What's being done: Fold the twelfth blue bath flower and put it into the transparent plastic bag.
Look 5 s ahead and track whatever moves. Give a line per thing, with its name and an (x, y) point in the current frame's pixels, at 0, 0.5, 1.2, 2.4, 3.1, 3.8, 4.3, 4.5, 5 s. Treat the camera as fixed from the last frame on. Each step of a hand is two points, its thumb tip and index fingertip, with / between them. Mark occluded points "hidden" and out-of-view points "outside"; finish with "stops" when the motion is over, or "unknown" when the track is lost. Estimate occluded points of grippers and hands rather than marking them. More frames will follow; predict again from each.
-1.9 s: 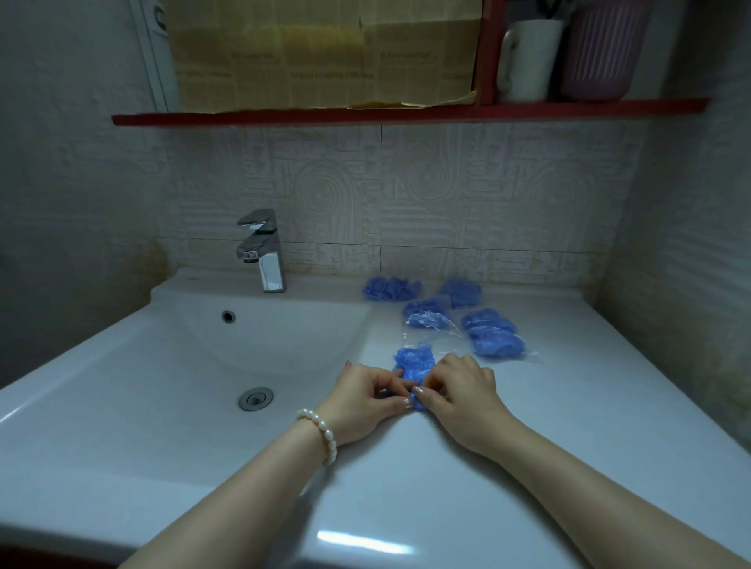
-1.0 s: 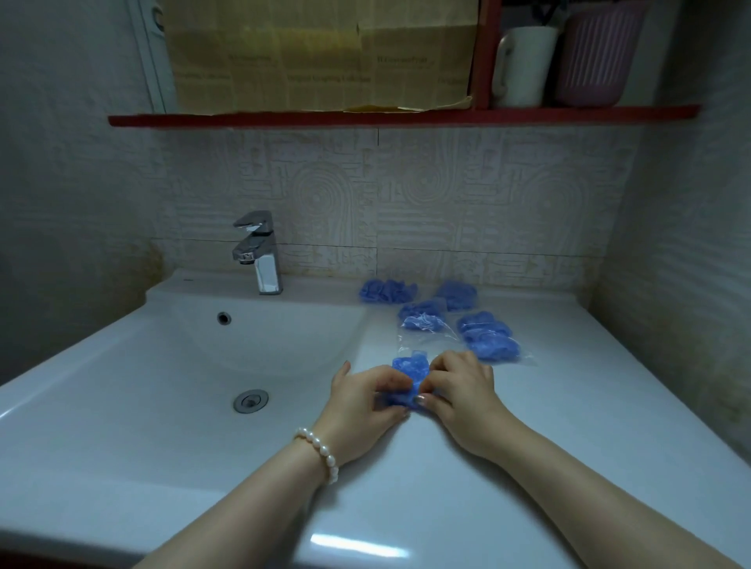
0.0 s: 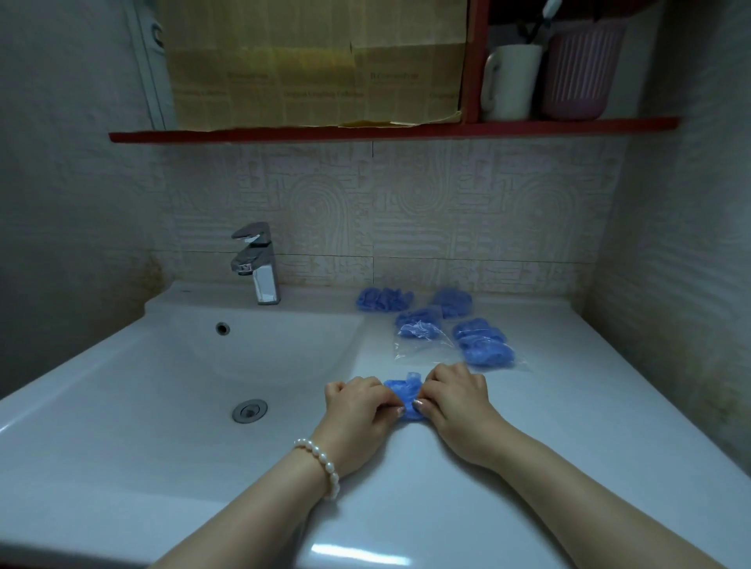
blue bath flower: (406, 397) (407, 401) (409, 411) (442, 324) (497, 322) (438, 344) (446, 345) (452, 355) (456, 326)
transparent zip bag with blue bath flowers: (420, 330) (420, 330) (420, 330) (420, 330) (428, 341) (424, 339) (438, 346) (447, 360) (441, 361)
left hand: (402, 395)/(405, 398) (404, 403)/(401, 403) (403, 392)/(398, 394) (443, 318)/(446, 334) (414, 341)/(415, 351) (423, 334)/(418, 331) (447, 360)/(440, 316) (463, 372)/(458, 324) (456, 329)/(437, 326)
right hand: (410, 387)/(411, 390) (410, 385)/(413, 394) (406, 393)/(412, 396) (437, 316)/(437, 325) (498, 313)/(498, 327) (443, 334)/(450, 341) (469, 337)/(470, 352) (457, 338)/(470, 357) (463, 293)/(461, 304)

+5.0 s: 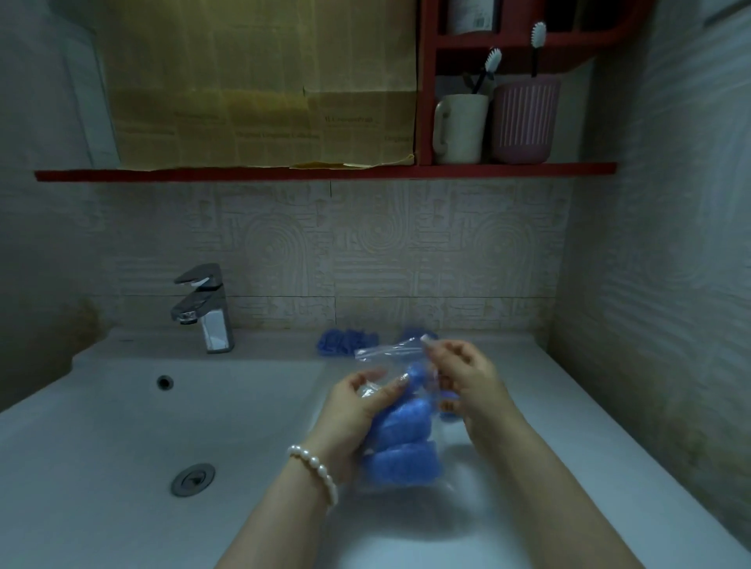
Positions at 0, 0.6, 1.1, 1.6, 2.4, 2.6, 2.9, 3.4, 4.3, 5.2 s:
blue bath flower: (417, 378) (417, 379) (418, 406) (415, 423) (434, 431) (435, 441) (432, 442) (426, 437) (381, 431) (360, 382)
transparent zip bag with blue bath flowers: (401, 420) (419, 408) (413, 438) (420, 454) (439, 466) (441, 475) (440, 477) (429, 469) (388, 464) (374, 401)
left hand: (416, 383)/(398, 375) (425, 453)/(426, 407) (399, 396)/(392, 388) (388, 383)/(388, 384) (400, 396)/(399, 396) (403, 401)/(404, 400) (407, 397)/(406, 397) (389, 400)/(388, 396) (344, 402)/(346, 404) (364, 379)/(349, 372)
right hand: (422, 343)/(422, 352) (441, 365)/(444, 362) (419, 377)/(427, 373) (415, 383)/(417, 385) (415, 392)/(419, 388) (396, 398)/(413, 404) (404, 385)/(410, 394) (425, 390)/(433, 393) (465, 356)/(478, 389) (439, 385)/(435, 395)

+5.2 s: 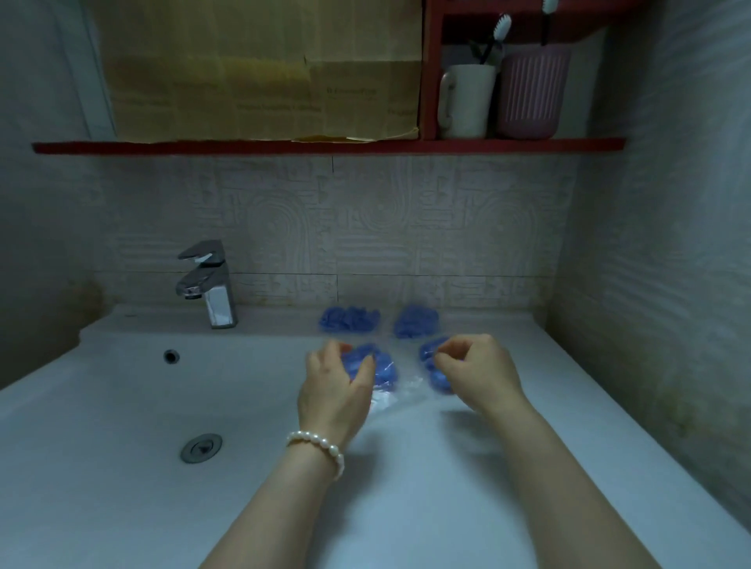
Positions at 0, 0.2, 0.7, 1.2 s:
left hand: (367, 352)/(352, 346) (373, 367)/(361, 329) (399, 402)/(391, 350) (421, 431)/(361, 383)
right hand: (439, 359)/(435, 368) (427, 355)/(423, 329) (395, 393)/(401, 374) (403, 410)/(410, 384)

